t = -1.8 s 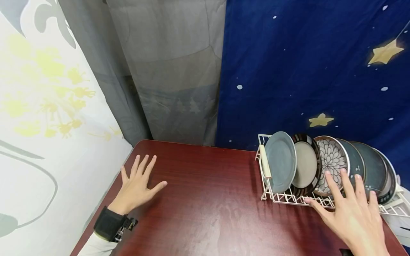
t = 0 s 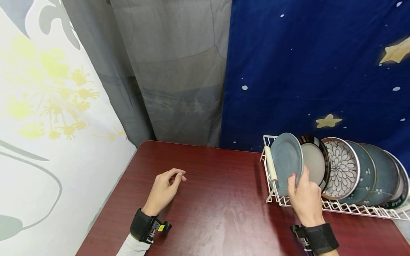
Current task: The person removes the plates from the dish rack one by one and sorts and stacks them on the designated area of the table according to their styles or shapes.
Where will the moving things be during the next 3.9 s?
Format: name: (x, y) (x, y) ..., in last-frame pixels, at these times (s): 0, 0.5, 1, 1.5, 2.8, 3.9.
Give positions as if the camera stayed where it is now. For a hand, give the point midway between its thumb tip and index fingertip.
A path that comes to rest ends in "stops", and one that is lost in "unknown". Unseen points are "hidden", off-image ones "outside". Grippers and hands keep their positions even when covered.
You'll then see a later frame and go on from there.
light blue plate: (286, 164) (286, 164) (288, 161) (294, 155) (304, 150) (290, 157)
right hand: (301, 170) (300, 170) (303, 167) (313, 161) (327, 161) (315, 165)

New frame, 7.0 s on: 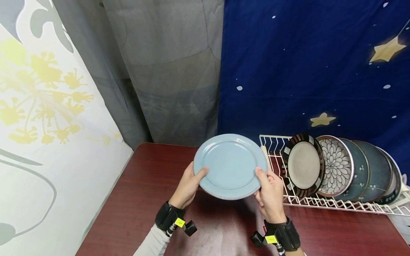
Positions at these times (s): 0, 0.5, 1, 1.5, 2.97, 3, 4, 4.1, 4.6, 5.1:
light blue plate: (231, 166) (228, 168) (221, 166) (212, 167) (190, 169) (190, 169) (174, 166) (172, 166) (169, 167) (167, 168)
left hand: (209, 162) (206, 163) (200, 164) (192, 165) (173, 171) (173, 171) (157, 170) (157, 171) (154, 173) (153, 174)

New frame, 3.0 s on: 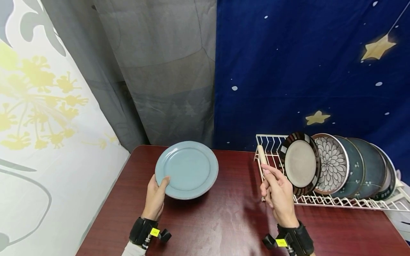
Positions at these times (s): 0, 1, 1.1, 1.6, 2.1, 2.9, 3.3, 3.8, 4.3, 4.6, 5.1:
light blue plate: (186, 170) (171, 168) (169, 168) (166, 169) (164, 170) (162, 171) stops
left hand: (170, 172) (154, 173) (153, 173) (151, 175) (149, 176) (149, 178) (150, 179) (148, 179) (149, 183) (146, 182) (141, 181)

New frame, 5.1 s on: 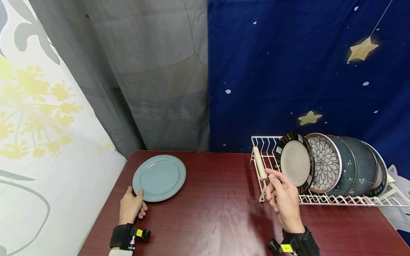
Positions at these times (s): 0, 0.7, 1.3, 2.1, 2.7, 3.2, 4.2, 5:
cream plate with dark striped rim: (295, 164) (295, 164) (295, 164) (294, 163) (297, 164) (304, 160) (301, 155) (279, 160)
left hand: (137, 187) (156, 177) (175, 180) (188, 185) (190, 186) stops
right hand: (272, 173) (286, 174) (322, 169) (313, 175) (317, 174) (327, 171) (331, 171) (309, 170)

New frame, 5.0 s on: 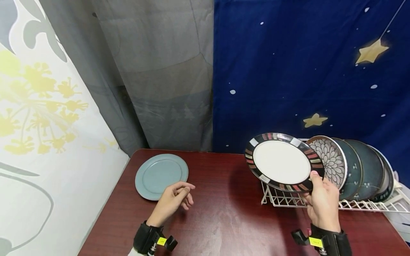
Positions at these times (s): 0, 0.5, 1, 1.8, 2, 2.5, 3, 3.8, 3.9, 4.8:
cream plate with dark striped rim: (283, 162) (270, 165) (260, 167) (243, 171) (239, 173) (236, 175) (233, 176) (223, 172) (221, 172) (196, 164)
left hand: (195, 188) (195, 186) (202, 179) (210, 167) (211, 167) (212, 169) (208, 170) (198, 167) (196, 167) (174, 164)
right hand: (313, 173) (300, 173) (290, 174) (274, 175) (271, 176) (267, 177) (264, 176) (271, 173) (272, 173) (285, 171)

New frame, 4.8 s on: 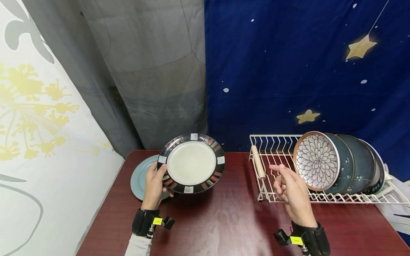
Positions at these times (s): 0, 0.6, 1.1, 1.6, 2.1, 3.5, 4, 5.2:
cream plate with dark striped rim: (192, 164) (175, 161) (169, 163) (164, 167) (163, 170) (158, 174) stops
left hand: (169, 164) (155, 164) (149, 168) (145, 172) (144, 174) (136, 177) (133, 177) (178, 168)
right hand: (280, 167) (288, 166) (293, 165) (292, 165) (291, 166) (288, 167) (287, 167) (338, 168)

